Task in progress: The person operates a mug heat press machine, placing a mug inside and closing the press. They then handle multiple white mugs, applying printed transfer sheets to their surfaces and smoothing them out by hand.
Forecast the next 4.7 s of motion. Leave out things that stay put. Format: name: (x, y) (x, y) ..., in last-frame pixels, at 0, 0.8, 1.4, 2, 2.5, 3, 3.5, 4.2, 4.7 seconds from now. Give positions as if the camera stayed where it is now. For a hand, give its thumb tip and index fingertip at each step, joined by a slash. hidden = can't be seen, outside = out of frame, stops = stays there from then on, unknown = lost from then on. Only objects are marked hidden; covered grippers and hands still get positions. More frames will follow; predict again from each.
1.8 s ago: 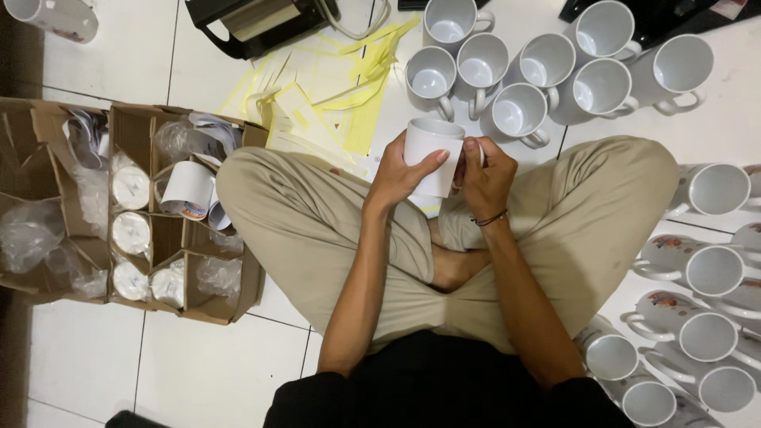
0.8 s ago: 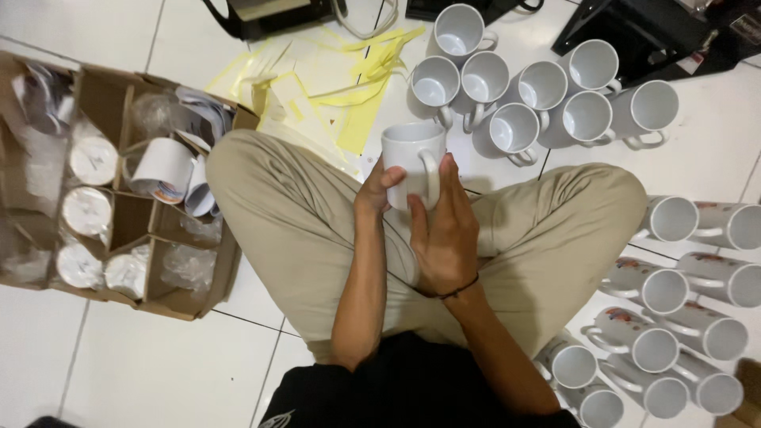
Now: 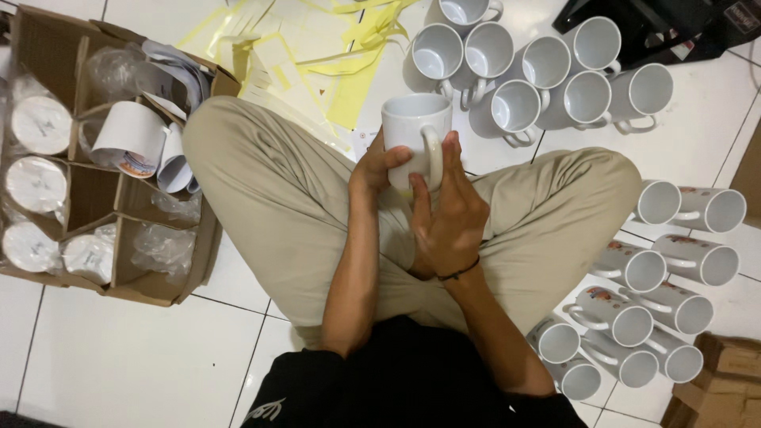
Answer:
white ceramic mug: (416, 139) (419, 129) (409, 117) (151, 52) (202, 24) (209, 26) (213, 24) (216, 19) (218, 17)
printed transfer sheet: (402, 140) (407, 134) (406, 120) (146, 59) (204, 29) (208, 28) (210, 25) (214, 20) (216, 18)
left hand: (423, 158)/(420, 114) (436, 155)/(430, 112) (442, 132)/(425, 119) (207, 44)/(137, 30) (238, 7)/outside (238, 3)/outside (242, 2)/outside (248, 1)/outside outside
right hand: (415, 183)/(448, 147) (401, 172)/(457, 130) (416, 149)/(433, 112) (386, 156)/(390, 143) (332, 140)/(321, 118) (353, 123)/(336, 112) (345, 130)/(322, 113) (342, 135)/(332, 122) (341, 131)/(341, 127)

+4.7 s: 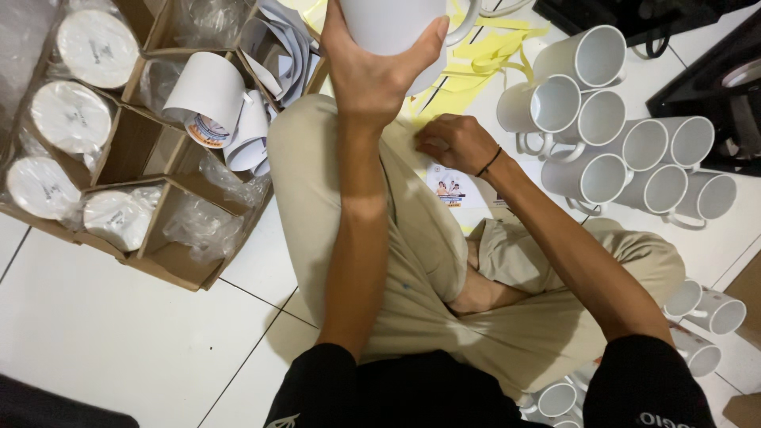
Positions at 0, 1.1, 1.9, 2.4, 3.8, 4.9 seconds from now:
white ceramic mug: (395, 30) (387, 7) (383, 3) (377, 2) (355, 6) (371, 12)
printed transfer sheet: (391, 30) (387, 26) (381, 22) (373, 22) (356, 21) (373, 29)
small strip of tape: hidden (460, 73) (455, 22) (451, 25) hidden hidden
left hand: (444, 27)/outside (432, 43)/outside (426, 40)/outside (416, 38)/outside (399, 24)/outside (424, 29)/outside
right hand: (419, 152)/(421, 149) (481, 65)/(481, 66) (442, 42)/(459, 32) (421, 50)/outside (435, 114)/(429, 100) (405, 146)/(381, 126)

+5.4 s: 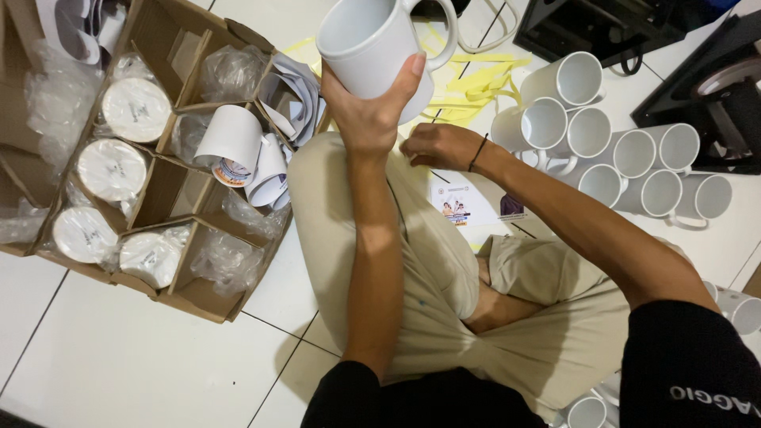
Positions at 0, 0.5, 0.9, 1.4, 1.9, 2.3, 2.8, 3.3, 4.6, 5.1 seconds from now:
white ceramic mug: (372, 53) (370, 57) (366, 69) (437, 289) (455, 350) (474, 336) (475, 317) (501, 327) (609, 237) (676, 77)
printed transfer sheet: (375, 67) (372, 69) (375, 95) (483, 247) (490, 311) (511, 299) (515, 285) (550, 299) (589, 225) (651, 92)
small strip of tape: hidden hidden (451, 170) (578, 305) (579, 369) (602, 354) (597, 341) hidden hidden hidden
left hand: (419, 66)/(355, 34) (414, 66)/(351, 41) (414, 98)/(347, 53) (425, 290)/(464, 217) (472, 338)/(510, 294) (492, 302)/(510, 265) (495, 264)/(507, 244) (515, 275)/(537, 258) (579, 285)/(631, 208) (567, 188)/(564, 150)
right hand: (409, 167)/(406, 163) (420, 170)/(427, 166) (454, 189)/(458, 174) (595, 296)/(578, 286) (566, 336)/(569, 335) (565, 315)/(604, 247) (575, 308)/(578, 271) (601, 365)/(588, 273) (617, 264)/(599, 291) (699, 89)/(670, 120)

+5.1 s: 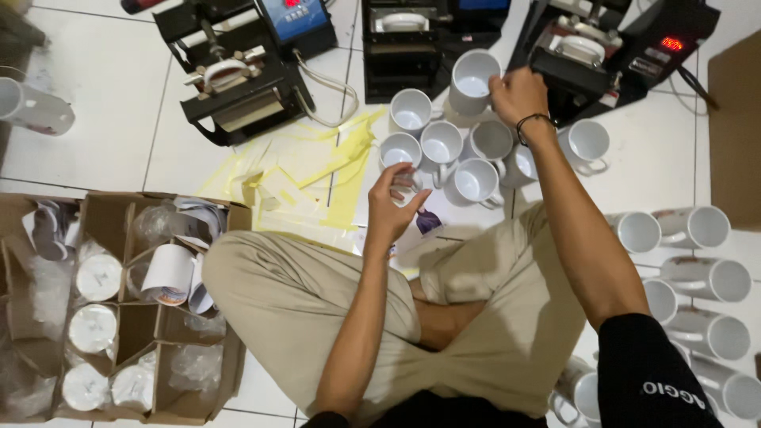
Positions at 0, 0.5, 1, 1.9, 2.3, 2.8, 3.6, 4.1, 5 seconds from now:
white ceramic mug: (473, 83) (469, 100) stops
white ceramic mug: (99, 277) (99, 277) (99, 277) (99, 277) (96, 281) (95, 282) (247, 191) (392, 197) (405, 214)
printed transfer sheet: (467, 100) (462, 112) (442, 116) hidden hidden hidden hidden hidden hidden
clear plastic bag: (95, 254) (95, 254) (95, 254) (95, 254) (102, 258) (90, 263) (257, 171) (404, 214) (367, 216)
left hand: (430, 199)/(412, 172) (379, 177)/(376, 173) (360, 181)/(357, 178) (109, 339)/(78, 342) (114, 334)/(83, 336) (130, 328)/(99, 331) (277, 217)/(250, 199) (385, 222)/(381, 218) (385, 211)/(363, 192)
right hand: (494, 83)/(495, 111) (479, 102)/(494, 113) (463, 115)/(464, 116) (83, 299)/(78, 285) (75, 274)/(122, 258) (54, 279)/(85, 269) (282, 229)/(288, 231) (426, 216)/(429, 239) (441, 212)/(445, 231)

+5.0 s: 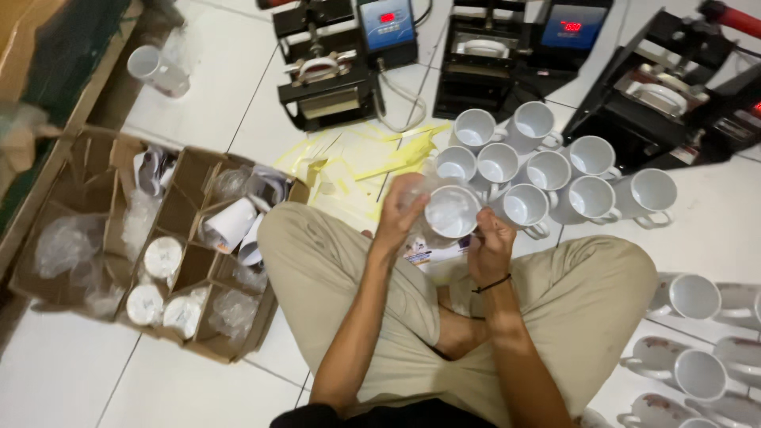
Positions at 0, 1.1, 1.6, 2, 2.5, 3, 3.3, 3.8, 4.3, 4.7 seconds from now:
white ceramic mug: (451, 214) (429, 231) (475, 213) (477, 213) (509, 205) (497, 204) (491, 204) (485, 204) (474, 210) (458, 209)
printed transfer sheet: (438, 250) (438, 250) (438, 250) (438, 250) (451, 240) (450, 236) (452, 239) (438, 218) (449, 222) (462, 226)
clear plastic bag: (416, 204) (252, 302) (248, 283) (249, 274) stops
left hand: (434, 201)/(417, 182) (279, 267)/(281, 269) (254, 274)/(253, 265) (355, 254)/(348, 235) (437, 266)/(441, 236) (434, 262)/(440, 233) (435, 253)/(443, 234) (437, 226)/(442, 219) (452, 219)/(457, 184) (456, 209)/(443, 174)
right hand: (486, 218)/(485, 238) (470, 224)/(459, 206) (517, 221)/(505, 205) (522, 219)/(507, 215) (549, 222)/(539, 210) (537, 218)/(523, 225) (531, 216)/(520, 231) (515, 211)/(523, 244) (516, 208)/(503, 234) (489, 211)/(473, 219)

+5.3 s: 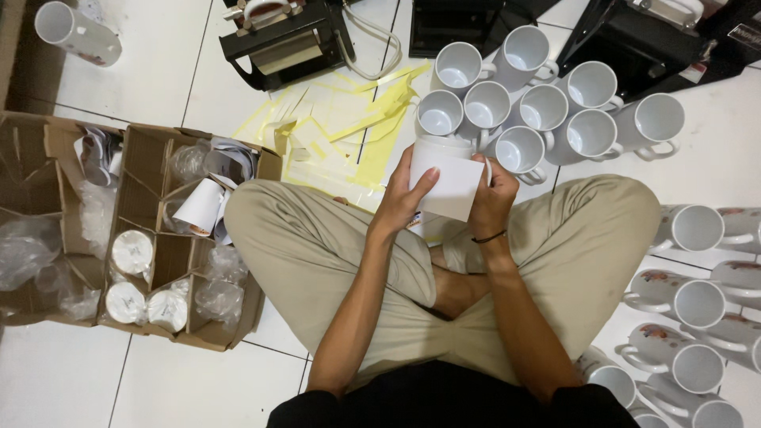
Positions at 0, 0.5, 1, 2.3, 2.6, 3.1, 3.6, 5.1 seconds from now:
white ceramic mug: (442, 172) (436, 172) (432, 171) (379, 171) (374, 174) (369, 174) (380, 177) (383, 164)
printed transfer sheet: (447, 188) (443, 185) (430, 177) (371, 176) (364, 179) (359, 181) (372, 182) (372, 167)
left hand: (438, 176)/(429, 145) (439, 183)/(421, 158) (449, 188)/(425, 164) (399, 190)/(389, 146) (393, 190)/(382, 156) (385, 196)/(374, 151) (396, 198)/(391, 155) (377, 173)/(378, 156)
right hand: (479, 165)/(468, 182) (474, 167)/(462, 176) (468, 163)/(463, 188) (379, 206)/(397, 166) (374, 208)/(395, 167) (365, 217)/(391, 165) (383, 215)/(399, 168) (381, 206)/(409, 152)

